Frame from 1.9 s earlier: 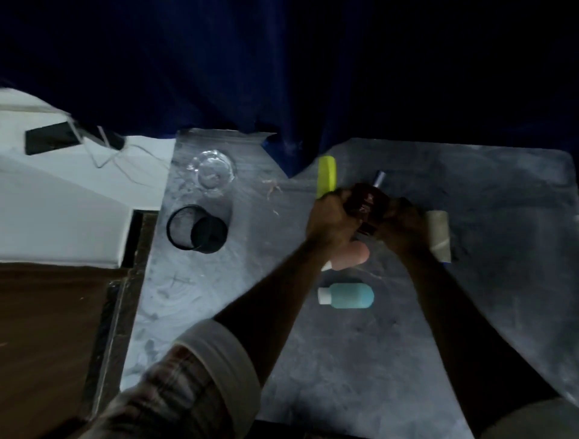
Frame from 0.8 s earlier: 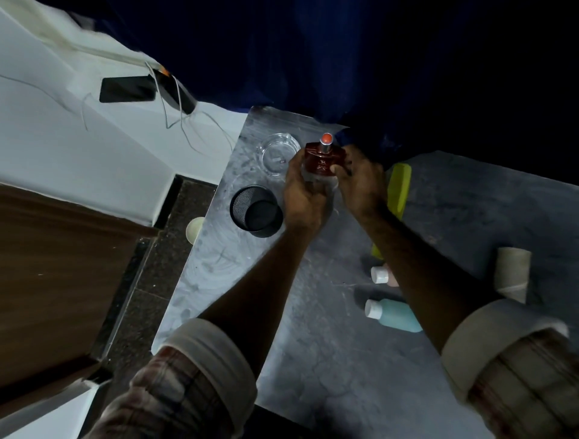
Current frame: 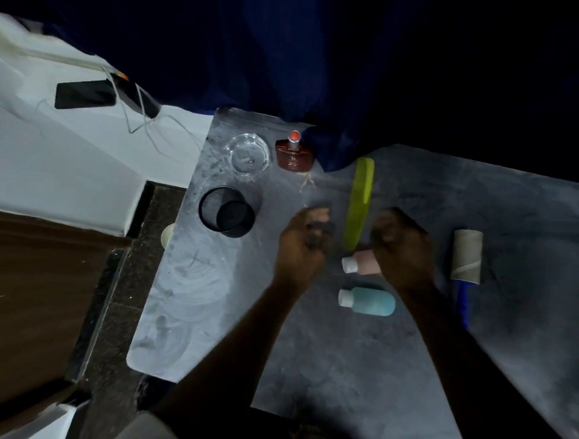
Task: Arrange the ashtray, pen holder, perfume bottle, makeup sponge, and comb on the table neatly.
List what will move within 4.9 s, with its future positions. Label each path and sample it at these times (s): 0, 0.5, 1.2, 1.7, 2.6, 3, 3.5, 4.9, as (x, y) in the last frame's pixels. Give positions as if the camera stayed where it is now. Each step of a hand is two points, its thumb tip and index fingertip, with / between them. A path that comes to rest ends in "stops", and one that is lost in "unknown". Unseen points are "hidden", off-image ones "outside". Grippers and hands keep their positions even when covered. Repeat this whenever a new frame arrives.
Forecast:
pink squeeze bottle: (365, 262) (366, 256) (303, 191) (285, 183) (285, 191) stops
teal squeeze bottle: (369, 301) (369, 301) (369, 301) (369, 301) (369, 301) (369, 301) (364, 300) (276, 222)
left hand: (320, 231)/(324, 216) (379, 266)/(367, 253) (302, 197)/(296, 188) (281, 190)/(271, 175) (282, 200)/(267, 179) (284, 200)/(267, 179) (311, 273)/(295, 243) (282, 231)/(263, 215)
right hand: (375, 229)/(375, 224) (382, 251)/(392, 251) (303, 191)/(307, 184) (290, 178)/(288, 173) (290, 187)/(287, 179) (290, 187)/(288, 175) (371, 303)/(374, 297) (285, 228)/(286, 214)

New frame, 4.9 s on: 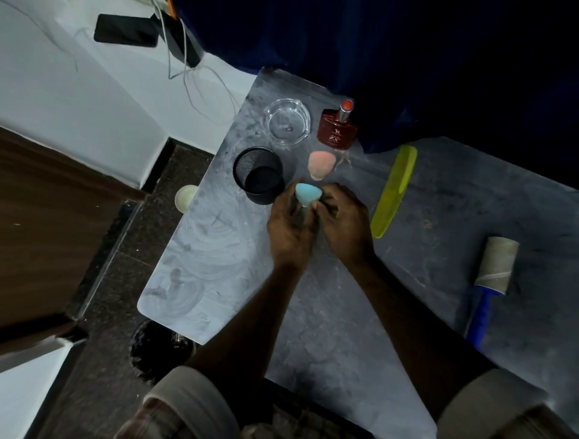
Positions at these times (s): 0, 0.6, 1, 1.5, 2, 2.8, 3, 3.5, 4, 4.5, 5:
yellow comb: (394, 192) (394, 192) (394, 192) (394, 192) (393, 191) (381, 224) (360, 212) (378, 172) (350, 197) (346, 196) (354, 199)
left hand: (314, 204)/(296, 185) (314, 211)/(289, 188) (316, 211)/(289, 188) (315, 214)/(289, 191) (298, 241)/(279, 220) (365, 262)/(359, 240) (351, 270)/(341, 249) (365, 233)/(355, 206) (352, 242)/(336, 212) (338, 238)/(330, 214) (339, 243)/(336, 217)
right hand: (318, 202)/(320, 188) (327, 183)/(340, 156) (316, 174)/(328, 155) (317, 173)/(330, 153) (390, 188)/(405, 184) (386, 240)/(389, 244) (369, 222)/(373, 224) (385, 181)/(385, 185) (357, 201)/(358, 205) (357, 197)/(351, 215) (362, 210)/(358, 230)

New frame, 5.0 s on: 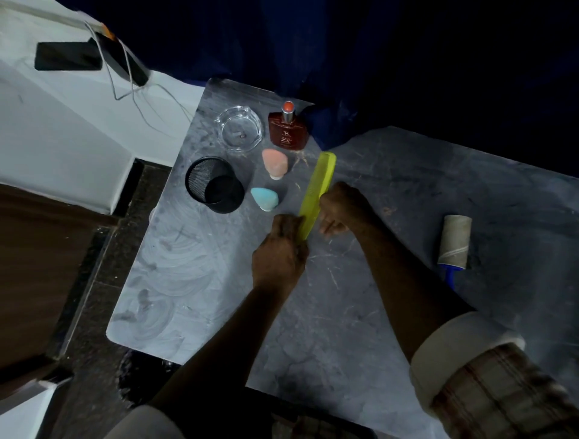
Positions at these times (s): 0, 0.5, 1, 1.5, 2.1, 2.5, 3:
lint roller with blue handle: (452, 263) (452, 263) (452, 263) (452, 263) (447, 264) (364, 205) (344, 202)
left hand: (303, 240)/(298, 216) (307, 235)/(298, 213) (307, 234)/(299, 212) (310, 237)/(301, 215) (417, 310)/(415, 282) (351, 249)/(342, 227) (339, 241)/(329, 225)
right hand: (322, 206)/(321, 226) (323, 197)/(322, 215) (325, 195)/(323, 206) (359, 208)/(366, 213) (429, 288)/(436, 294) (348, 225)/(353, 231) (334, 218)/(346, 220)

